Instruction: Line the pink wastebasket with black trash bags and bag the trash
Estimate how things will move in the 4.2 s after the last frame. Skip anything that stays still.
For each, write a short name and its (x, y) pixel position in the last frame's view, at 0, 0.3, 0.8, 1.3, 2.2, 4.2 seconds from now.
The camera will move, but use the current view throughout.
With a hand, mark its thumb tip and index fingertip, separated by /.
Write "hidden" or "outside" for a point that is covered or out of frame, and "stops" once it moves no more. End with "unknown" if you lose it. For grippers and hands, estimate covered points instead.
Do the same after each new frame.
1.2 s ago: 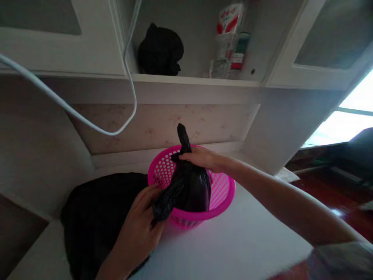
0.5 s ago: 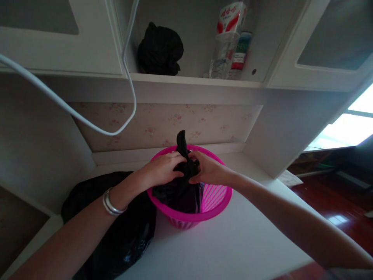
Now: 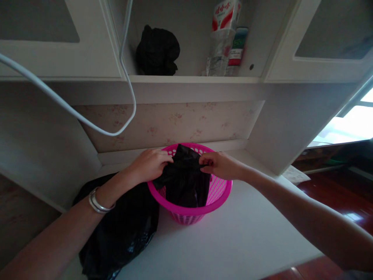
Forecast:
black trash bag with trash inside: (186, 179) (188, 179) (187, 172) (204, 195) (189, 217) (187, 212)
right hand: (203, 169)/(202, 167) (200, 170)/(197, 160) (226, 161)/(225, 162) (216, 199)/(199, 179) (251, 186)/(232, 179) (235, 180)/(236, 162)

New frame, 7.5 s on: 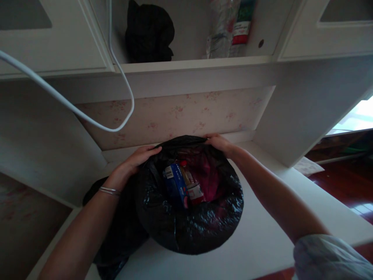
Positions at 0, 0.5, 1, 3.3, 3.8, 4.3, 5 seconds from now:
black trash bag with trash inside: (189, 196) (188, 197) (187, 199) hidden (190, 220) (188, 218) (183, 208)
pink plastic wastebasket: (189, 196) (189, 196) (189, 196) hidden (189, 219) (186, 218) (183, 209)

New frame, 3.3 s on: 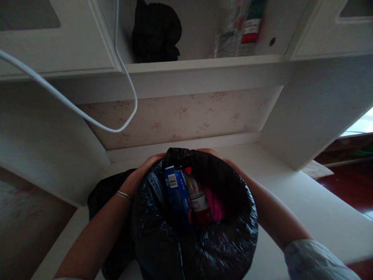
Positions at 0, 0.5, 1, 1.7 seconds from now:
black trash bag with trash inside: hidden (196, 222) (194, 220) (189, 210)
pink plastic wastebasket: hidden (196, 219) (194, 214) (191, 207)

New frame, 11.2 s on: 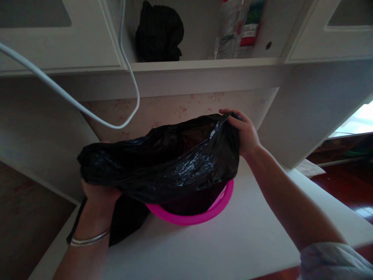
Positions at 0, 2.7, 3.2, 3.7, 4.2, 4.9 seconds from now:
black trash bag with trash inside: (175, 165) hidden hidden (222, 175) (176, 239) (170, 222)
pink plastic wastebasket: (190, 204) hidden hidden (186, 156) stops

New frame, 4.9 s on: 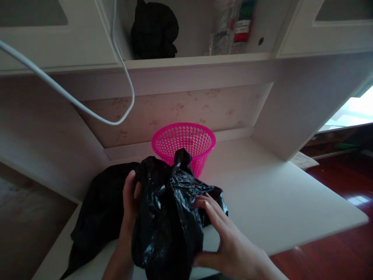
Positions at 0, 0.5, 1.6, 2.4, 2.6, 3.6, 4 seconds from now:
black trash bag with trash inside: (170, 214) (162, 219) (168, 207) (185, 226) (186, 225) (190, 233) (187, 227)
right hand: (197, 267)/(198, 209) (223, 279)/(215, 229) (267, 195)/(257, 186) (272, 207)/(252, 195) (243, 210)/(218, 193) (195, 214)/(188, 199) (198, 212)/(195, 200)

